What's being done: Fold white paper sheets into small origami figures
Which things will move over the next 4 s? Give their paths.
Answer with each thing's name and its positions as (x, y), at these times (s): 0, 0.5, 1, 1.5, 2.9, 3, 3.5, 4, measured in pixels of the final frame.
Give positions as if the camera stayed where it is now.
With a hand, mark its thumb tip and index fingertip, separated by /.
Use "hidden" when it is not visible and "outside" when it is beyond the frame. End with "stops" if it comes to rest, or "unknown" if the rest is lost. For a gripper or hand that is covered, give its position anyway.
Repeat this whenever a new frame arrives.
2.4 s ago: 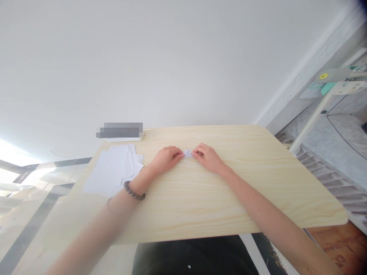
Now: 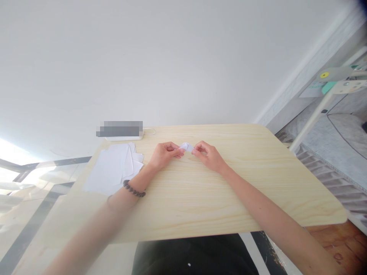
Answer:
right hand: (195, 152)/(196, 153) (195, 152)/(195, 155) (194, 151)/(197, 154) (191, 155)/(194, 155) (191, 154)/(199, 161) stops

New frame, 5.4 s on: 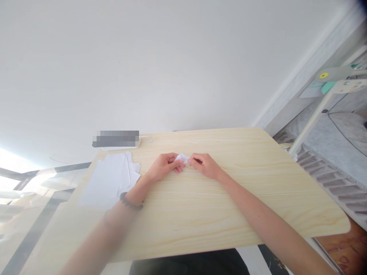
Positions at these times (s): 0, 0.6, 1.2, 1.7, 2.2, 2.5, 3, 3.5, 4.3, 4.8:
small white folded origami paper: (182, 159) (182, 159) (183, 159) (184, 160) (183, 164) (182, 165) (183, 159) (183, 160) (181, 165) (181, 167)
right hand: (191, 161)/(193, 168) (190, 163)/(195, 170) (191, 162)/(194, 169) (190, 163)/(195, 170) (188, 167)/(195, 173) (189, 166)/(192, 173) (190, 161)/(194, 169) (191, 160)/(197, 169) (187, 168)/(196, 176) (189, 168)/(193, 175)

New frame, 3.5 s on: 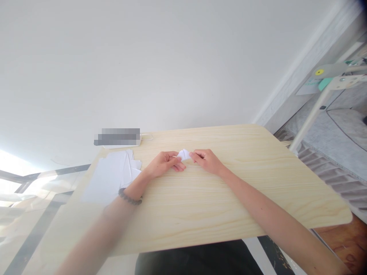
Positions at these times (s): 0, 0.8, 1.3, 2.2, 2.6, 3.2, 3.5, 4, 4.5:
small white folded origami paper: (183, 155) (182, 160) (182, 163) (185, 154) (186, 154) (186, 158) (187, 156) (188, 156) (184, 158)
left hand: (182, 159)/(186, 161) (183, 157)/(185, 164) (185, 158)/(185, 162) (182, 155)/(186, 157) (184, 157)/(185, 149) (187, 164)/(190, 153) (187, 163)/(187, 153) (184, 161)/(185, 156) (183, 154)/(188, 165)
right hand: (191, 155)/(197, 164) (188, 163)/(196, 171) (189, 163)/(194, 170) (192, 157)/(196, 165) (193, 155)/(199, 163) (193, 157)/(201, 164) (191, 161)/(195, 163) (193, 158)/(194, 160) (189, 161)/(190, 161)

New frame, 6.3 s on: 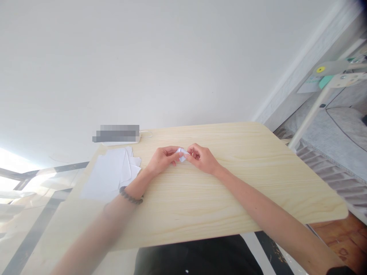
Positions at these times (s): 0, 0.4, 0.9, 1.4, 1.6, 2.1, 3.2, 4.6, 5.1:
left hand: (182, 154)/(185, 152) (183, 155)/(186, 152) (182, 153)/(184, 155) (184, 157)/(180, 160) (184, 157)/(181, 159) (184, 159)/(183, 161) (181, 153)/(182, 153) (184, 159)/(185, 156) (185, 157)/(185, 153)

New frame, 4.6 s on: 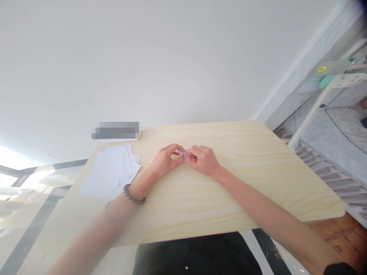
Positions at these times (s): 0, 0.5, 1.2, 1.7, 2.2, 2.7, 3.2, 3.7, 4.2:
small white folded origami paper: (183, 154) (184, 153) (184, 151) (186, 147) (185, 145) (185, 149) (184, 151) (182, 147) (183, 151)
left hand: (184, 157)/(185, 154) (185, 155)/(185, 151) (184, 152)/(186, 148) (180, 147)/(182, 143) (178, 144)/(180, 144) (183, 152)/(182, 149) (184, 157)/(184, 153) (178, 147)/(179, 148) (183, 155)/(182, 146)
right hand: (188, 155)/(186, 156) (189, 153)/(187, 153) (192, 150)/(188, 150) (195, 145)/(190, 144) (196, 144)/(191, 141) (194, 145)/(189, 143) (192, 146)/(188, 145) (191, 151)/(188, 140) (190, 151)/(188, 149)

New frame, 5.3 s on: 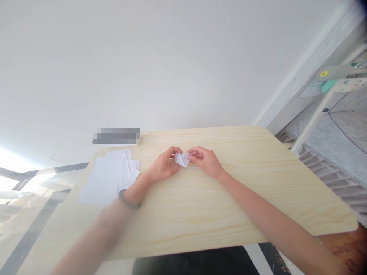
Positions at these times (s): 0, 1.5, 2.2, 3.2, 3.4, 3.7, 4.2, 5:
left hand: (180, 165)/(183, 154) (180, 155)/(182, 151) (182, 158)/(181, 156) (180, 159)/(180, 159) (183, 168)/(183, 161) (183, 166)/(187, 161) (182, 166)/(186, 164) (181, 161)/(181, 155)
right hand: (190, 157)/(187, 153) (196, 150)/(193, 151) (196, 150)/(193, 149) (195, 160)/(193, 160) stops

